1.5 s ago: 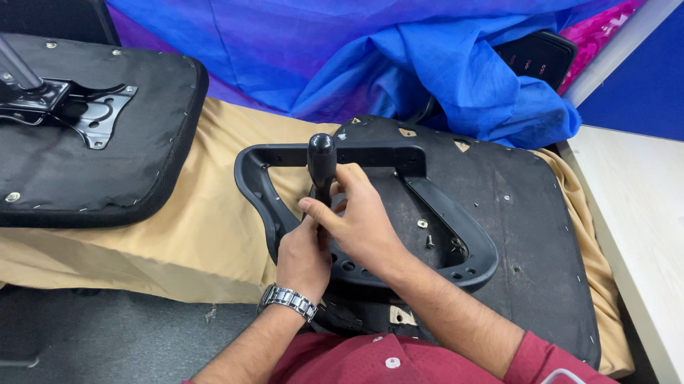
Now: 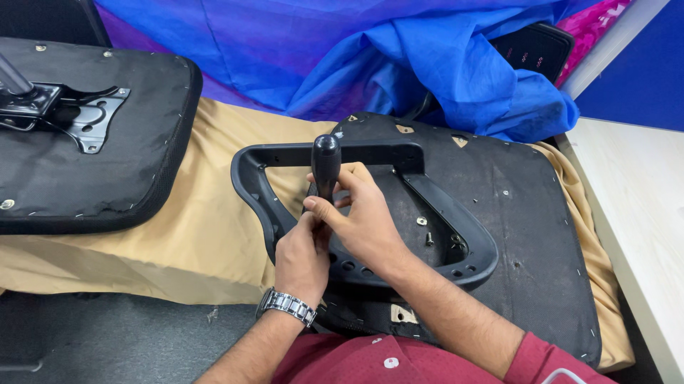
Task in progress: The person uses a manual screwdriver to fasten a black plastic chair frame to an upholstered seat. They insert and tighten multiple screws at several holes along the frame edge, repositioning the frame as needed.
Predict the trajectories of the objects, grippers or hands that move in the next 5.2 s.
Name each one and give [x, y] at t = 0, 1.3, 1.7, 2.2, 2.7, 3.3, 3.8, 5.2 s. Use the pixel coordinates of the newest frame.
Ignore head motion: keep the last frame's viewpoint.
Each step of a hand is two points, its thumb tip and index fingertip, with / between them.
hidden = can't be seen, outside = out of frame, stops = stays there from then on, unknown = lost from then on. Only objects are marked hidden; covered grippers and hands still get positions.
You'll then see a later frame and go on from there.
black-handled screwdriver: [325, 181] [336, 177] [329, 177] [336, 175] [323, 182] [326, 175] [340, 175] [341, 173]
right hand: [308, 202]/[312, 177] [323, 200]/[315, 173] [315, 199]/[317, 182] [321, 193]/[322, 156] [312, 200]/[313, 169] [311, 201]/[318, 167] [323, 194]/[329, 161] [323, 195]/[328, 155]

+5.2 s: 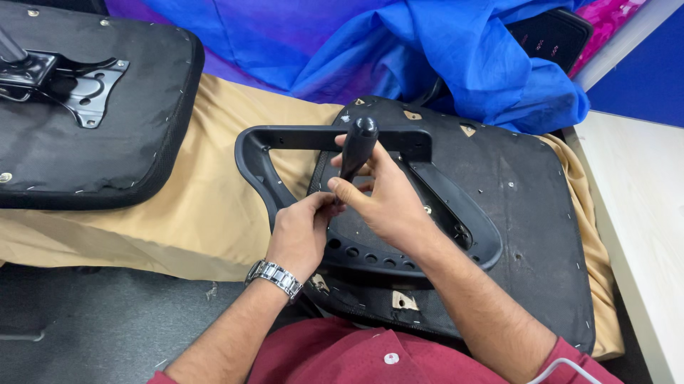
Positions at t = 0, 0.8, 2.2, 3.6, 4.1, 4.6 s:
black-handled screwdriver: [353, 162] [343, 157] [324, 168] [340, 165] [343, 165] [348, 161]
right hand: [333, 185]/[340, 143] [331, 181]/[332, 156] [318, 191]/[319, 157] [324, 189]/[325, 147] [324, 184]/[328, 141] [328, 182]/[333, 139]

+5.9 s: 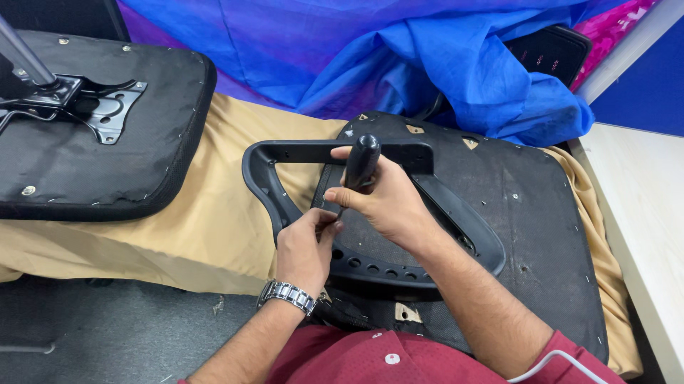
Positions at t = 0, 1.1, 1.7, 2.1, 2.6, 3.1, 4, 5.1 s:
black-handled screwdriver: [357, 177] [351, 182] [339, 171] [363, 166] [387, 175] [388, 176] [376, 189] [393, 184]
left hand: [337, 221]/[332, 218] [346, 220]/[332, 211] [333, 217]/[335, 210] [330, 239]/[333, 238] [333, 235]/[329, 238] [338, 236]/[332, 232] [343, 235]/[329, 232] [327, 235]/[326, 228]
right hand: [327, 196]/[332, 158] [322, 202]/[328, 161] [332, 190]/[329, 161] [353, 179]/[357, 150] [379, 178]/[382, 162] [381, 181]/[385, 164] [353, 217]/[360, 181] [363, 208]/[375, 177]

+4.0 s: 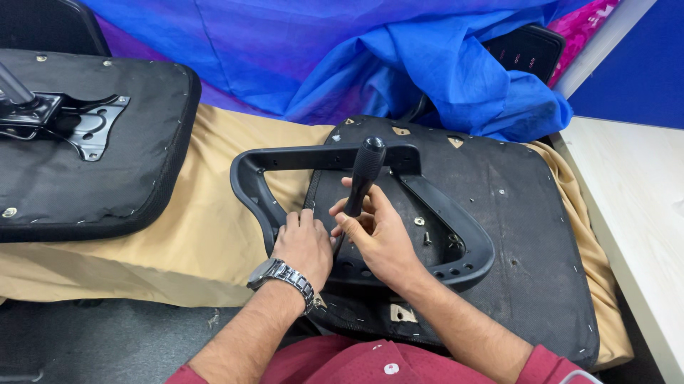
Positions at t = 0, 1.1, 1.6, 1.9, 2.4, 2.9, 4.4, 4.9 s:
black-handled screwdriver: [360, 189] [377, 184] [386, 188] [375, 191] [362, 199] [350, 198] [345, 185] [342, 188]
left hand: [331, 237]/[317, 234] [315, 238]/[314, 231] [325, 236]/[319, 224] [316, 241]/[322, 240] [312, 241]/[323, 242] [314, 243]/[322, 243] [337, 247]/[315, 246] [340, 247]/[319, 247]
right hand: [338, 218]/[344, 182] [348, 209]/[359, 177] [358, 204]/[378, 167] [350, 214]/[366, 173] [340, 224]/[344, 187] [332, 224]/[329, 185] [333, 204]/[335, 160] [328, 205]/[329, 163]

